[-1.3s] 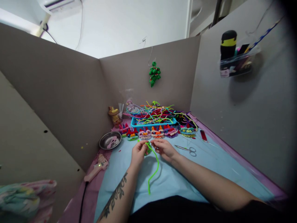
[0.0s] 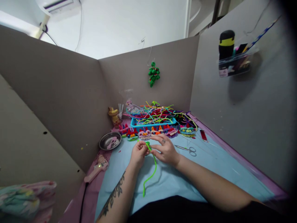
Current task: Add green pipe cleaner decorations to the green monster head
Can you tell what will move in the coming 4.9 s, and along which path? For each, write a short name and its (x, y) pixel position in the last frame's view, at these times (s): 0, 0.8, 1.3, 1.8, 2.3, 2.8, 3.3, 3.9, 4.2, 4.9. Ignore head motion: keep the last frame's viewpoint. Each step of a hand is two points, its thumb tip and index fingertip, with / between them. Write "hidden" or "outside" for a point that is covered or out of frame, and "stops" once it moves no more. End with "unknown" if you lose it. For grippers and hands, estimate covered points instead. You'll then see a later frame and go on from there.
lime green pipe cleaner: (155, 168) (156, 169) (152, 169) (166, 164) (166, 164) (167, 164) (169, 164) stops
left hand: (148, 145)/(145, 145) (147, 148)/(145, 147) (150, 147)/(148, 147) (150, 148)/(151, 150) (148, 146)/(149, 150) (149, 145)/(149, 146) (151, 149)/(151, 152) (150, 148)/(149, 152) (150, 148)/(150, 149) (150, 148)/(150, 149)
right hand: (153, 152)/(148, 147) (153, 148)/(154, 149) (151, 149)/(152, 144) (153, 147)/(154, 143) (152, 148)/(153, 144) (154, 144)/(154, 146) (155, 145)/(156, 147) (154, 145)/(154, 147) (154, 144)/(155, 147) (154, 147)/(153, 148)

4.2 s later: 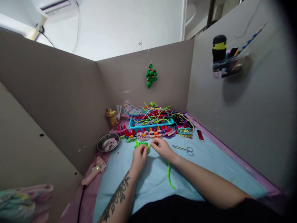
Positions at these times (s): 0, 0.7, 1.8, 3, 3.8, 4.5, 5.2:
lime green pipe cleaner: (169, 164) (168, 164) (145, 168) (144, 170) (168, 162) (169, 135) (161, 132)
right hand: (152, 144)/(153, 147) (152, 147)/(151, 149) (146, 150)/(149, 152) (151, 144)/(152, 148) (154, 143)/(152, 145) (151, 144)/(151, 145) (152, 146)/(152, 149)

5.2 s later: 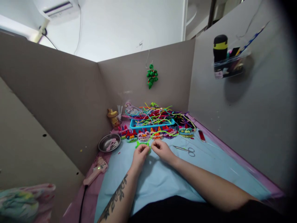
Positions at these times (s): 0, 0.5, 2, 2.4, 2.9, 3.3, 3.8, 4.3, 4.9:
lime green pipe cleaner: (162, 132) (146, 128) (172, 142) (172, 141) (170, 138) (169, 139) (166, 135) (169, 142) (172, 144)
left hand: (150, 147)/(148, 150) (147, 146)/(146, 146) (153, 152)/(153, 152) (152, 153)/(151, 152) (152, 152)/(150, 149) (152, 150)/(152, 151) (153, 151)/(153, 153) (151, 148)/(150, 150) (151, 148)/(150, 151)

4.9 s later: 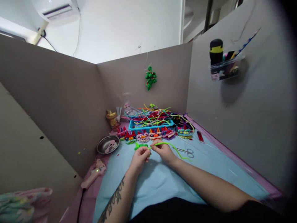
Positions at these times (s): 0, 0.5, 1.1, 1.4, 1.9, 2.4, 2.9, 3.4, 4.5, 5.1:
lime green pipe cleaner: (171, 145) (169, 144) (169, 144) (169, 145) (165, 149) (147, 147) (147, 149) (149, 150) stops
left hand: (150, 150)/(149, 152) (150, 150)/(149, 152) (151, 150)/(149, 153) (149, 149)/(148, 150) (144, 146)/(144, 149) (147, 149)/(145, 149) (145, 147)/(144, 149) (145, 149)/(146, 153) (148, 151)/(149, 156) (148, 150)/(148, 155)
right hand: (151, 147)/(151, 147) (151, 148)/(151, 148) (150, 150)/(150, 149) (150, 149)/(151, 150) (147, 152)/(146, 151) (150, 151)/(146, 148) (149, 150)/(147, 152) (150, 150)/(150, 153) stops

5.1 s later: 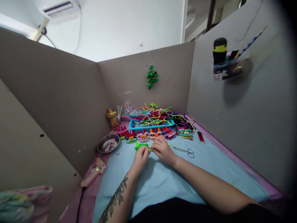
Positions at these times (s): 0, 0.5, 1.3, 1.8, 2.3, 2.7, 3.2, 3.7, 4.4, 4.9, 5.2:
lime green pipe cleaner: (150, 149) (151, 149) (151, 150) (176, 149) (151, 149) (148, 148) (147, 148) (147, 149) (148, 149) (166, 161) (169, 162)
left hand: (148, 149)/(148, 154) (149, 150)/(148, 155) (150, 151)/(149, 155) (153, 154)/(152, 157) (148, 148)/(148, 151) (146, 145)/(146, 147) (147, 146)/(145, 147) (146, 146)/(144, 148) (146, 147)/(145, 148) (148, 149)/(147, 151) (150, 151)/(150, 151)

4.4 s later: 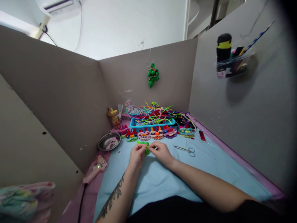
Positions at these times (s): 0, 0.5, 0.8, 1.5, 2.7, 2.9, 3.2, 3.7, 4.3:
lime green pipe cleaner: (148, 147) (167, 160) (170, 160) (152, 147) (164, 159) (166, 161) (151, 148) stops
left hand: (147, 145)/(146, 146) (148, 147)/(148, 150) (150, 149)/(151, 149) (150, 149)/(150, 152) (151, 148)/(150, 148) (152, 149)/(151, 147) (151, 149)/(150, 147) (150, 150)/(149, 151) (149, 148)/(147, 150)
right hand: (149, 148)/(149, 150) (152, 147)/(153, 149) (155, 149)/(155, 151) (153, 147)/(153, 149) (152, 146)/(154, 148) (153, 148)/(154, 150) (152, 147)/(151, 148) (153, 148)/(149, 149) (151, 148)/(148, 151)

